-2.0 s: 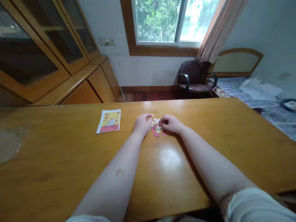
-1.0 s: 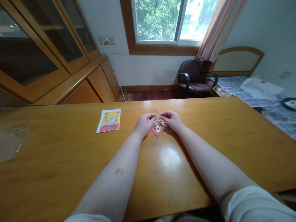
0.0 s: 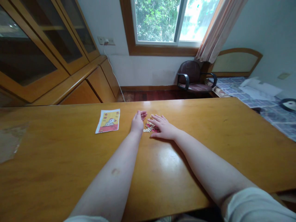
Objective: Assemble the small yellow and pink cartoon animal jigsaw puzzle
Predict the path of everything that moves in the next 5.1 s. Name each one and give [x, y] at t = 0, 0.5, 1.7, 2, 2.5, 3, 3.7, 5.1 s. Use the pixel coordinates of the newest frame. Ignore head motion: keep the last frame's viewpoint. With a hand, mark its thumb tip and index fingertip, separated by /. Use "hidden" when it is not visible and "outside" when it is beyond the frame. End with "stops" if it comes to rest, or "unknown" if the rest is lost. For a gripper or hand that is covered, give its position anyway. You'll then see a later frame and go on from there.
pile of yellow and pink puzzle pieces: [150, 127] [150, 125] [155, 128] [155, 128] [152, 129] [155, 134] [144, 133] [157, 126]
left hand: [138, 110]/[146, 112] [139, 109]/[147, 113] [151, 117]/[150, 113] [154, 119]/[154, 114] [152, 114]/[156, 113] [148, 114]/[152, 115] [130, 112]/[138, 112] [152, 118]/[148, 112]
right hand: [151, 138]/[148, 121] [149, 135]/[149, 134] [153, 124]/[154, 115] [151, 133]/[150, 119] [148, 137]/[148, 123] [150, 126]/[150, 126] [146, 148]/[140, 134] [160, 139]/[156, 115]

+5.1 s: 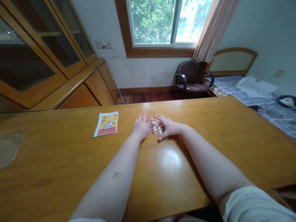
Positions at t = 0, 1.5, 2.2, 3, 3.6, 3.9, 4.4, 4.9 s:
left hand: [150, 119]/[146, 113] [155, 123]/[151, 117] [151, 120]/[149, 113] [141, 119]/[135, 114] [141, 119]/[136, 113] [141, 119]/[136, 113] [143, 130]/[144, 116] [140, 127]/[142, 116]
right hand: [159, 140]/[154, 116] [152, 137]/[150, 116] [153, 130]/[153, 112] [162, 118]/[166, 110] unknown

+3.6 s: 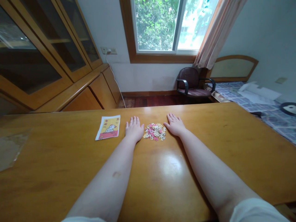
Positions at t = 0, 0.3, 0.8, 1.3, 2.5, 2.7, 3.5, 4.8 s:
left hand: [143, 124]/[137, 117] [143, 123]/[137, 117] [145, 134]/[145, 120] [141, 132]/[144, 120] [158, 133]/[158, 122] [158, 133]/[159, 125] [144, 123]/[147, 120] [154, 129]/[156, 126]

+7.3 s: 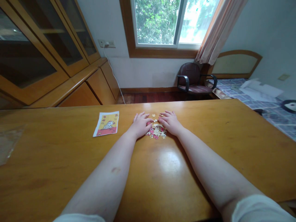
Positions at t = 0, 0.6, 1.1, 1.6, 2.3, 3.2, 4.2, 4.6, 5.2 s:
left hand: [152, 124]/[153, 122] [152, 123]/[153, 120] [153, 125]/[155, 119] [145, 119]/[146, 116] [142, 121]/[147, 120] [149, 122]/[150, 114] [138, 117]/[140, 115] [140, 127]/[144, 124] [143, 126]/[146, 123]
right hand: [160, 120]/[158, 120] [158, 122]/[155, 120] [159, 120]/[157, 118] [160, 119]/[158, 119] [160, 119]/[157, 118] [159, 119]/[157, 118] [165, 115]/[162, 121] stops

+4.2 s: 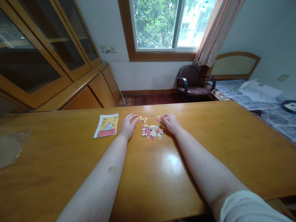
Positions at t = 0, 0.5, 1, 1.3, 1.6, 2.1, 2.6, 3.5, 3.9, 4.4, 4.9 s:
left hand: [136, 119]/[138, 117] [138, 128]/[142, 126] [141, 128]/[144, 124] stops
right hand: [161, 117]/[160, 123] [163, 116]/[161, 122] [162, 116]/[160, 122] [161, 123]/[158, 122] [159, 124]/[159, 123] [160, 124]/[160, 124] [160, 124]/[160, 125] [157, 125]/[155, 124] [159, 120]/[160, 122] [158, 122]/[160, 123] [156, 124]/[153, 121]

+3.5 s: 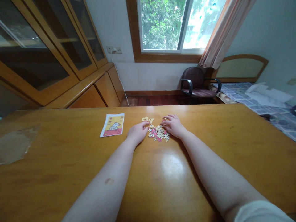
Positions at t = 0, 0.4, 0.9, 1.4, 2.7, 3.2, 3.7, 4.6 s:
left hand: [148, 127]/[149, 124] [147, 127]/[149, 124] [148, 127]/[149, 124] [148, 127]/[149, 124] [148, 128]/[151, 126] stops
right hand: [163, 126]/[161, 125] [165, 121]/[165, 123] [164, 123]/[166, 124] [162, 125]/[159, 122] [165, 121]/[165, 123] [160, 129]/[158, 128] [160, 131]/[158, 131] [162, 130]/[156, 130]

